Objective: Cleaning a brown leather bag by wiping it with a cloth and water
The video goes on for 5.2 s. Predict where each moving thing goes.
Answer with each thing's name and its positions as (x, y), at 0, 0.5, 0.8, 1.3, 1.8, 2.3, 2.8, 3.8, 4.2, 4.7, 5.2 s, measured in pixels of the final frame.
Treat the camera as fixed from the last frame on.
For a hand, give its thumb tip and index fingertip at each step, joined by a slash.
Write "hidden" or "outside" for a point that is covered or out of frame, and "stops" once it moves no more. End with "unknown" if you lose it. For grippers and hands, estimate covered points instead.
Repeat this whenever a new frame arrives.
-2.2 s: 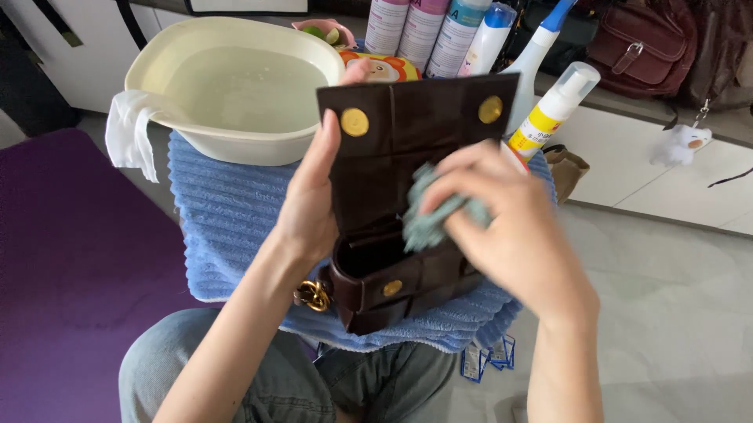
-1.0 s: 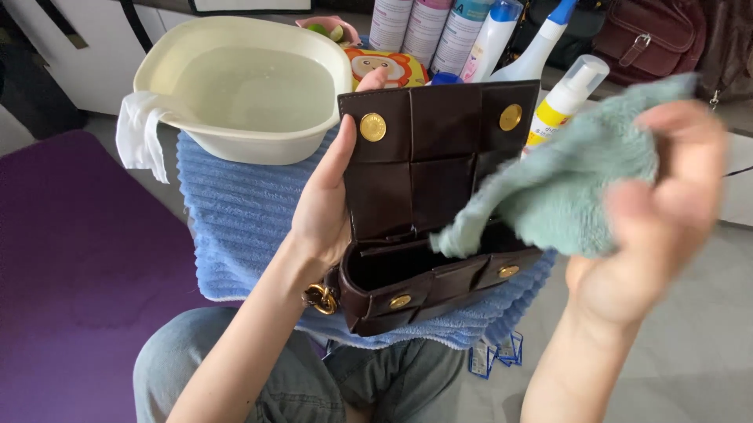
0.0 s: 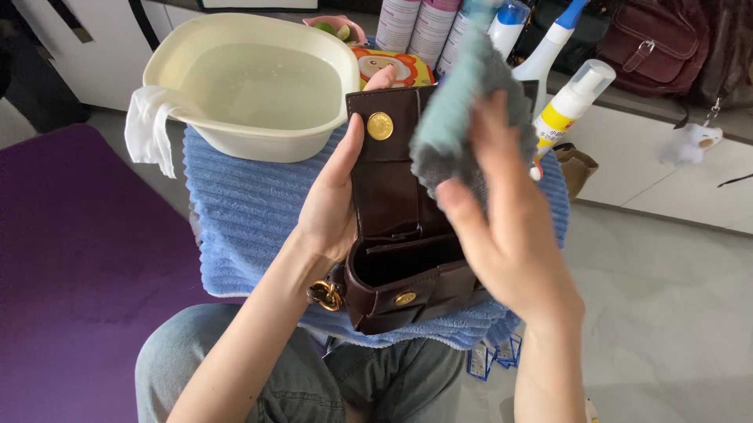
dark brown woven leather bag: (424, 217) (422, 216) (430, 215) (436, 206) (437, 217) (448, 224) (436, 210) (447, 216) (441, 215) (439, 213) (436, 207)
green and grey cleaning cloth: (465, 118) (447, 161) (455, 204) (480, 177) (490, 195) (658, 128) (557, 173) (584, 126) (568, 172) (605, 167) (566, 199)
left hand: (359, 114)/(389, 70) (351, 113)/(375, 73) (355, 107)/(384, 71) (374, 105)/(395, 64) (394, 132)/(399, 135) (404, 134)/(389, 147) (390, 125)/(381, 138) (395, 135)/(406, 132) (385, 130)/(396, 128) (383, 133)/(390, 134) (381, 126)/(386, 124)
right hand: (451, 184)/(476, 108) (432, 254)/(425, 190) (451, 263)/(441, 238) (487, 211)/(498, 189) (495, 185)/(524, 216) (671, 158)/(685, 116) (559, 192)/(572, 172) (586, 132)/(606, 143) (582, 195)/(551, 157) (671, 187)/(647, 151) (569, 216)/(593, 146)

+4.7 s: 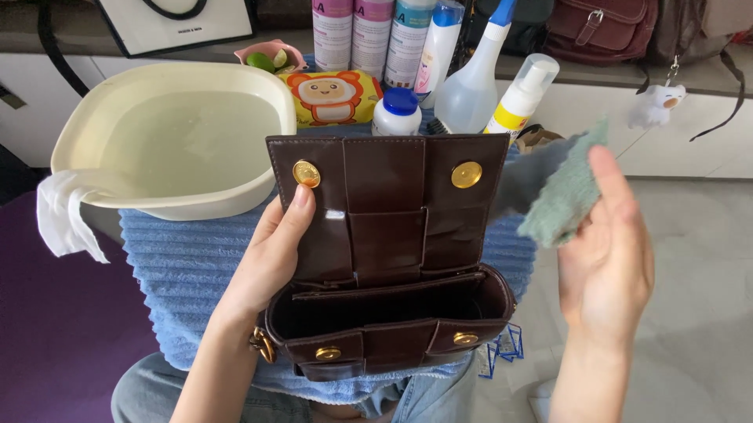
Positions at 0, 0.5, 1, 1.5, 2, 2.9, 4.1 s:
dark brown woven leather bag: (388, 261) (384, 254) (385, 253) (393, 263) (389, 261) (398, 202) (386, 213)
green and grey cleaning cloth: (553, 186) (514, 232) (470, 226) (456, 266) (472, 247) (584, 139) (509, 102)
left hand: (308, 192)/(325, 181) (304, 186)/(319, 171) (308, 195)/(336, 169) (321, 196)/(352, 192) (309, 199)/(338, 169) (331, 130)/(347, 141) (313, 148)/(337, 169)
right hand: (619, 208)/(594, 160) (518, 253)/(534, 170) (468, 213)/(493, 239) (451, 252)/(453, 195) (456, 224)/(479, 199) (629, 118)/(533, 93) (470, 141)/(469, 124)

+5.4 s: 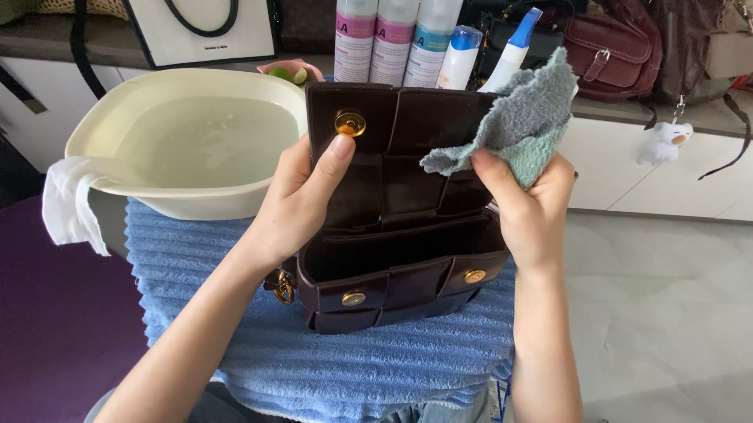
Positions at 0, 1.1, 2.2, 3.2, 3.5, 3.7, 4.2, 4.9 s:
dark brown woven leather bag: (406, 214) (399, 218) (401, 212) (387, 216) (387, 218) (397, 212) (397, 214) (380, 218)
green and grey cleaning cloth: (520, 123) (430, 168) (459, 153) (336, 189) (397, 206) (464, 192) (342, 223) (354, 157)
left hand: (330, 142)/(359, 152) (331, 138)/(326, 167) (329, 137)/(355, 107) (309, 129)/(349, 148) (308, 128)/(321, 114) (309, 130)/(314, 118) (304, 133)/(321, 122) (310, 136)/(347, 158)
right hand: (479, 150)/(479, 146) (454, 196)/(426, 144) (461, 173)/(429, 150) (339, 211)/(330, 184) (396, 221)/(383, 204) (466, 205)/(447, 184) (354, 228)/(333, 210) (369, 169)/(353, 156)

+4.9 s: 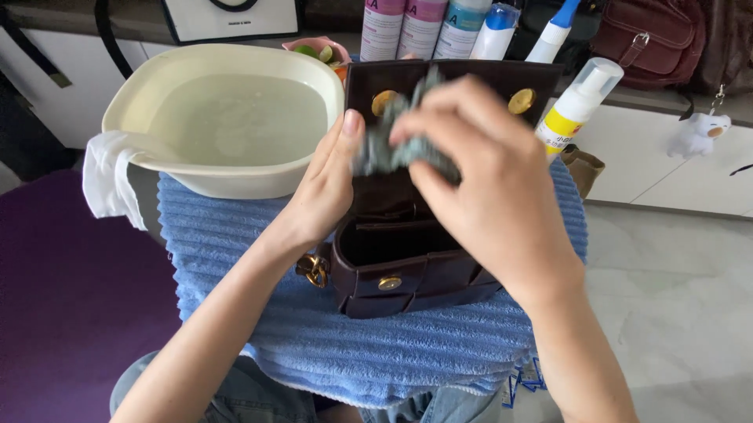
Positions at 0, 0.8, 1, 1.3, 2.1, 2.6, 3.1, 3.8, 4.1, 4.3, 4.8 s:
dark brown woven leather bag: (418, 202) (438, 198) (440, 202) (440, 204) (446, 198) (441, 202) (441, 202) (440, 207) (436, 213) (444, 212) (439, 222)
green and grey cleaning cloth: (400, 139) outside (411, 93) (428, 65) (622, 20) (439, 51) (433, 63) (476, 52) (444, 80) (517, 69) (476, 117)
left hand: (353, 115)/(385, 140) (373, 119)/(395, 80) (376, 122)/(394, 84) (379, 119)/(397, 78) (375, 120)/(397, 92) (377, 124)/(394, 89) (379, 123)/(398, 85) (390, 132)/(405, 115) (393, 137)/(409, 109) (392, 137)/(411, 106) (393, 144)/(410, 119)
right hand: (414, 151)/(401, 137) (497, 7)/outside (430, 85)/(424, 71) (453, 51)/(442, 35) (636, 14)/outside (447, 36)/(443, 7) (433, 52)/(428, 24) (470, 47)/(462, 18) (434, 83)/(431, 40) (498, 71)/(495, 39) (448, 120)/(455, 85)

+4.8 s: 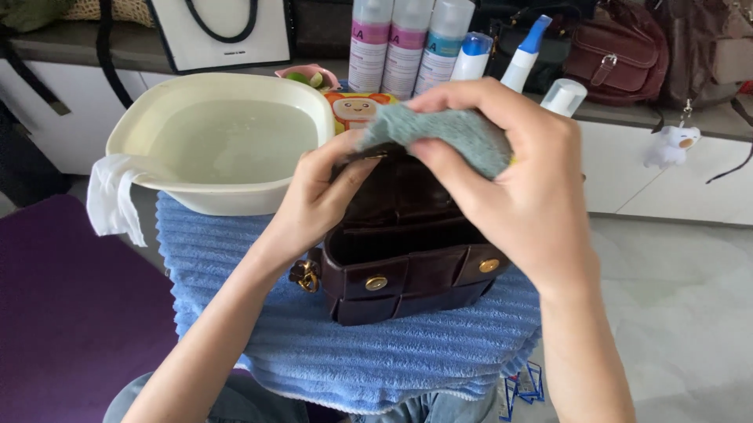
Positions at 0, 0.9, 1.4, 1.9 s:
green and grey cleaning cloth: (438, 133) (420, 144) (346, 143) (518, 84)
left hand: (373, 159)/(389, 137) (372, 163)/(384, 148) (367, 158)/(371, 166) (373, 157)/(394, 144)
right hand: (414, 136)/(418, 107) (405, 150)/(416, 115) (371, 141)/(359, 112) (537, 100)/(525, 103)

